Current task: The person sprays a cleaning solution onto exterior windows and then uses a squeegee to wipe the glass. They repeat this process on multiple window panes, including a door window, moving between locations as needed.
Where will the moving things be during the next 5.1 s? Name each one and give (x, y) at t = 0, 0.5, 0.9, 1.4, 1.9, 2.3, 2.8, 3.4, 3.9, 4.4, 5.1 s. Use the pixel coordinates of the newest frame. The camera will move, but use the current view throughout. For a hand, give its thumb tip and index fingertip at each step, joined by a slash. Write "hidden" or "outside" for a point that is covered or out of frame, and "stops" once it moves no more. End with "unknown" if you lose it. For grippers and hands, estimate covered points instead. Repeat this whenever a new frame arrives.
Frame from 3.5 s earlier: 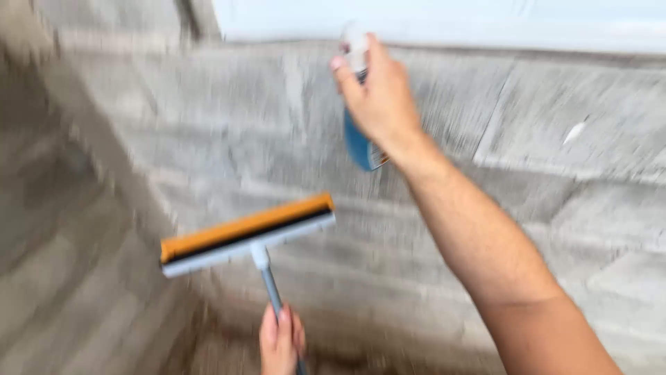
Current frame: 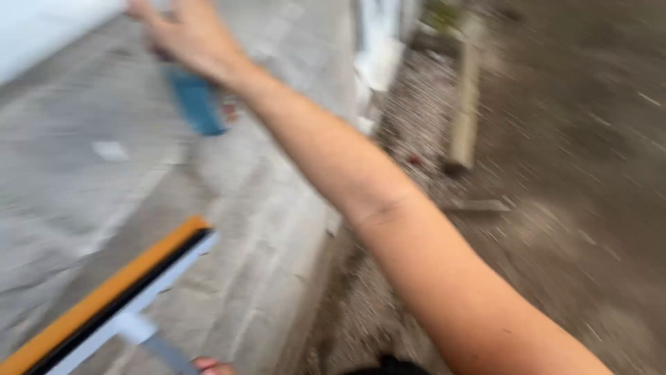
blue spray bottle: (190, 89) (350, 285) (387, 296) (430, 303) (453, 322) (447, 332) (447, 332) hidden hidden hidden hidden
grey squeegee with orange sponge: hidden (219, 298) (318, 288) (385, 281) (393, 299) (398, 298) (416, 252) (394, 229) (184, 288) hidden hidden
right hand: (134, 7)/(142, 26) (336, 264)/(340, 266) (386, 283)/(386, 287) (434, 301)/(437, 306) (455, 320)/(457, 324) (454, 339)/(462, 342) (466, 367)/outside (423, 312)/(412, 311) (299, 346)/(293, 353) outside unknown

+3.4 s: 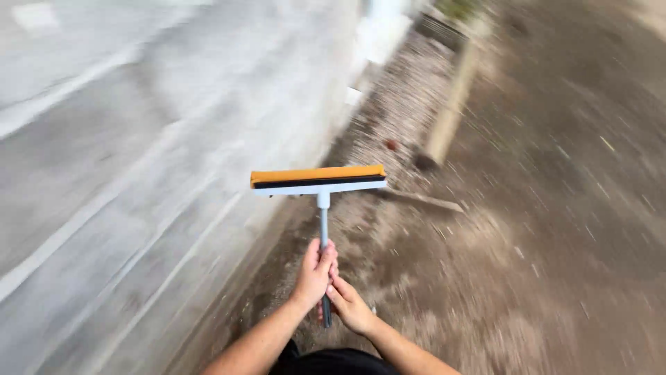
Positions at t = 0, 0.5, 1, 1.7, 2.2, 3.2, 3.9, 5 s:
grey squeegee with orange sponge: (324, 200) outside hidden hidden hidden hidden hidden hidden
left hand: (331, 250)/(332, 254) (69, 263)/(94, 271) unknown
right hand: (328, 293)/(318, 290) (146, 293)/(140, 300) unknown

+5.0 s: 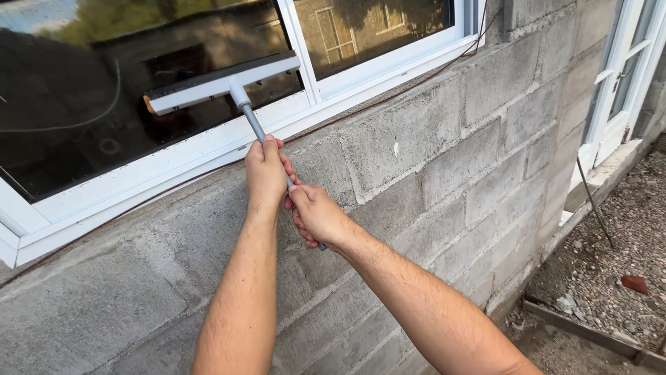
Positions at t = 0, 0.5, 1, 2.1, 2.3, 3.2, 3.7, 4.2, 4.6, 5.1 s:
grey squeegee with orange sponge: (240, 96) (254, 143) (312, 85) outside outside (389, 43) (426, 17) outside outside (451, 8)
left hand: (267, 138)/(283, 146) (268, 165)/(282, 164) (331, 142)/(336, 142) outside outside (389, 60)/(395, 69) (423, 38)/(428, 50) outside outside (451, 26)/(457, 32)
right hand: (292, 189)/(285, 207) (296, 214)/(286, 228) (340, 192)/(335, 180) (412, 27)/outside (411, 39)/(396, 12) (439, 90)/(420, 76) (474, 73)/(455, 53) (481, 7)/outside (486, 26)/(470, 1) (498, 51)/(476, 33)

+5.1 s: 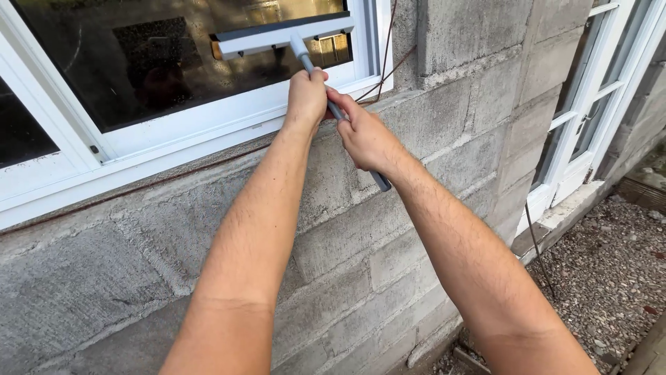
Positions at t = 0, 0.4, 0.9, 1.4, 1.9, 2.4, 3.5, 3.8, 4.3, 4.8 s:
grey squeegee with orange sponge: (299, 47) (306, 74) (314, 80) (247, 130) outside outside outside outside outside outside
left hand: (316, 67)/(327, 74) (330, 93)/(339, 98) (334, 100)/(341, 107) (261, 169)/(287, 166) outside outside outside outside outside outside
right hand: (345, 121)/(326, 89) (360, 136)/(339, 116) (353, 154)/(342, 127) (303, 278)/(274, 284) outside outside outside outside outside outside

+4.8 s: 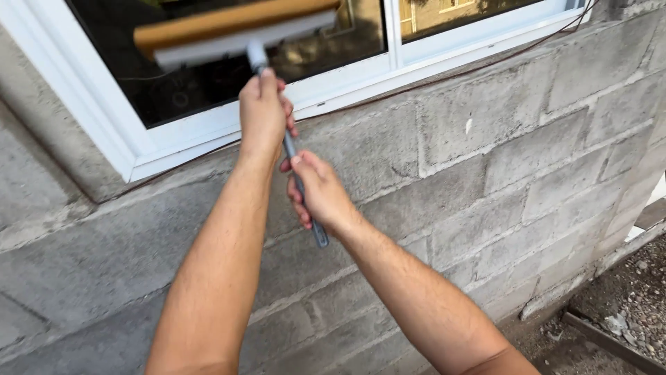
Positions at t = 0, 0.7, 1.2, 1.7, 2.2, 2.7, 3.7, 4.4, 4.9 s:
grey squeegee with orange sponge: (257, 54) (326, 30) (322, 11) (336, 54) (342, 79) (386, 70) outside outside outside
left hand: (266, 70)/(283, 88) outside (326, 25)/(342, 39) (341, 67)/(357, 81) (349, 89)/(361, 95) (357, 100)/(366, 105) outside outside outside
right hand: (294, 156)/(284, 168) (336, 41)/(323, 59) (350, 98)/(347, 119) (366, 135)/(363, 151) (379, 160)/(371, 162) (385, 166)/(384, 166) (512, 19)/outside outside (503, 25)/(490, 6)

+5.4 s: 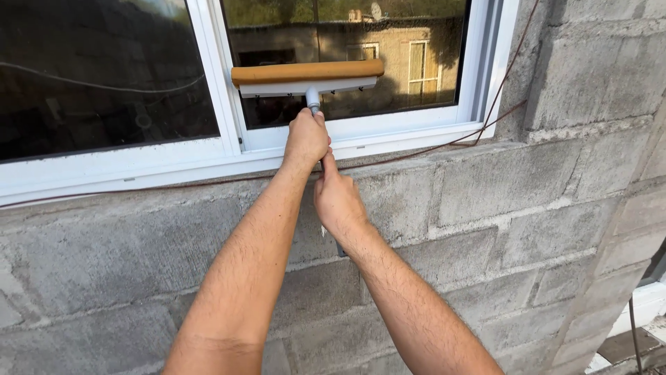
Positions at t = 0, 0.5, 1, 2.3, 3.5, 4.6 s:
grey squeegee with orange sponge: (313, 98) (317, 120) (354, 99) (435, 62) (430, 105) (428, 124)
left hand: (319, 111)/(321, 123) (331, 136)/(330, 149) (365, 112)/(360, 131) (414, 67)/(428, 45) (430, 140)/(436, 104) (433, 150)/(433, 134)
right hand: (323, 178)/(321, 153) (330, 193)/(327, 169) (371, 181)/(364, 142) (445, 108)/(442, 74) (457, 169)/(447, 144) (467, 177)/(450, 157)

